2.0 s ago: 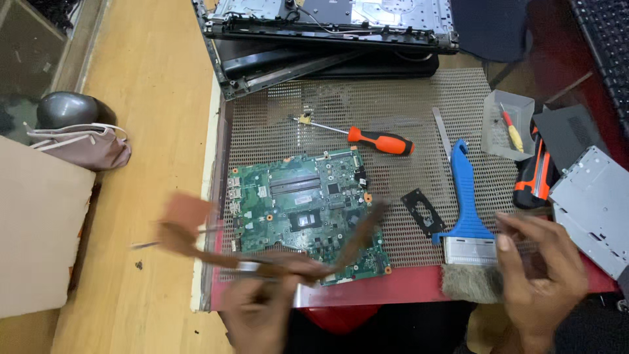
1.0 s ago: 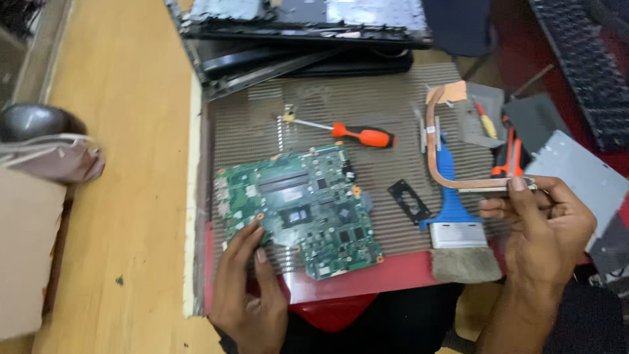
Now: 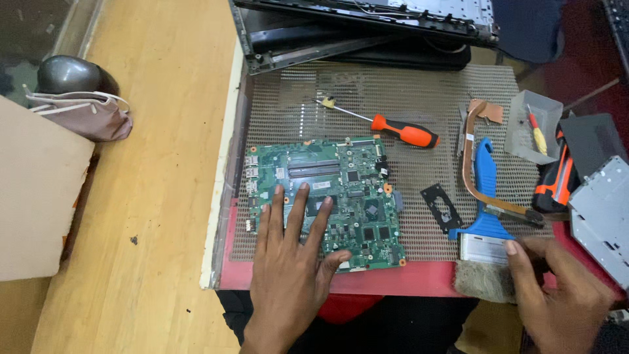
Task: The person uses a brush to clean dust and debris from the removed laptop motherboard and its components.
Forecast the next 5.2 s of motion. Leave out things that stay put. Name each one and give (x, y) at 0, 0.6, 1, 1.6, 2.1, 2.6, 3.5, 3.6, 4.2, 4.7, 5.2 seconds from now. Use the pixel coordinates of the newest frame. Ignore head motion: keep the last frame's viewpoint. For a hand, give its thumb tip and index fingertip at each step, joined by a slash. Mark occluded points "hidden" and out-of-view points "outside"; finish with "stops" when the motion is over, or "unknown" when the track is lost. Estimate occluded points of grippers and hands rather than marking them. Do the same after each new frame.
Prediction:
small black plastic plate: (441, 207) (441, 207) (441, 207) (441, 207) (436, 201) (439, 202) (439, 244) (439, 249) (418, 250) (396, 247) (404, 237)
left hand: (351, 256)/(330, 202) (336, 248)/(330, 208) (336, 245)/(329, 207) (334, 245)/(327, 211) (335, 244)/(329, 212) (335, 246)/(330, 211) (418, 258)/(415, 224) (415, 261)/(418, 232) (407, 267)/(402, 240) (394, 259)/(391, 238) (387, 226)/(380, 222)
right hand: (514, 247)/(516, 252) (476, 253)/(474, 246) (483, 234)/(475, 219) (564, 207)/(554, 192) (426, 220)/(444, 204) (426, 218)/(444, 199) (451, 243)/(449, 241) (451, 243)/(447, 251) (425, 274)/(417, 230) (405, 257)/(405, 232) (383, 216)/(379, 204)

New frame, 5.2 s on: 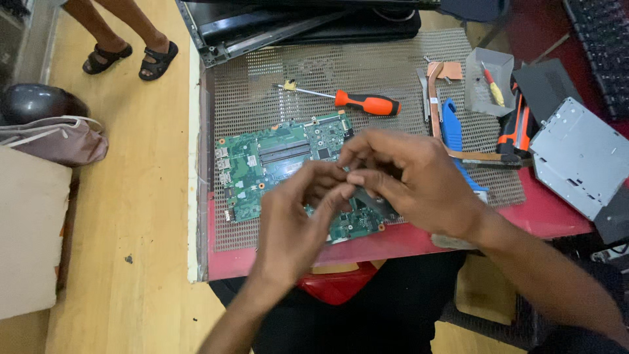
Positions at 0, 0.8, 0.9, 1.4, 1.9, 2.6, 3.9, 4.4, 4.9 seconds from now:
small black plastic plate: (371, 200) (348, 167) (348, 165) (354, 161) (357, 161) (359, 166) (372, 153) (375, 151) (375, 148)
left hand: (353, 191)/(347, 189) (328, 160)/(334, 156) (328, 160)/(333, 156) (332, 174)/(335, 170) (333, 169)/(334, 168) (334, 169)/(337, 169) (339, 179)/(335, 172) (339, 177)/(340, 175) (340, 182)/(343, 170)
right hand: (348, 183)/(343, 171) (346, 174)/(335, 166) (348, 172)/(338, 164) (348, 171)/(341, 167) (349, 171)/(343, 164) (352, 176)/(349, 174) (359, 164)/(364, 164) (361, 164)/(370, 162) (362, 162)/(373, 159)

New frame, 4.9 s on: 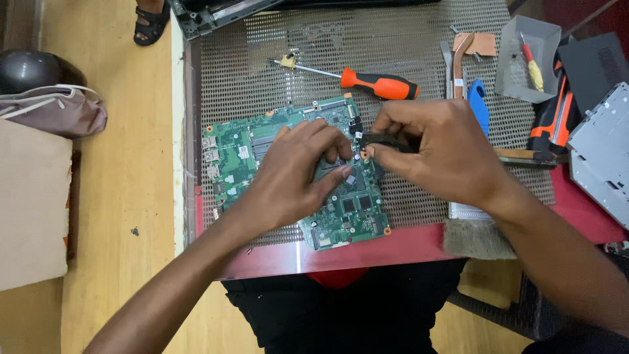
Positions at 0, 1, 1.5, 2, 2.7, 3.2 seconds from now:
small black plastic plate: (386, 142) (376, 202) (394, 167) (384, 163) (363, 174) (363, 176)
left hand: (343, 178)/(347, 165) (321, 182)/(343, 166) (340, 190)/(345, 187) (334, 186)/(344, 189) (328, 178)/(336, 182) (336, 180)/(338, 174)
right hand: (370, 158)/(383, 155) (378, 225)/(352, 213) (374, 178)/(375, 172) (367, 176)/(364, 166) (355, 186)/(362, 180) (351, 188)/(362, 186)

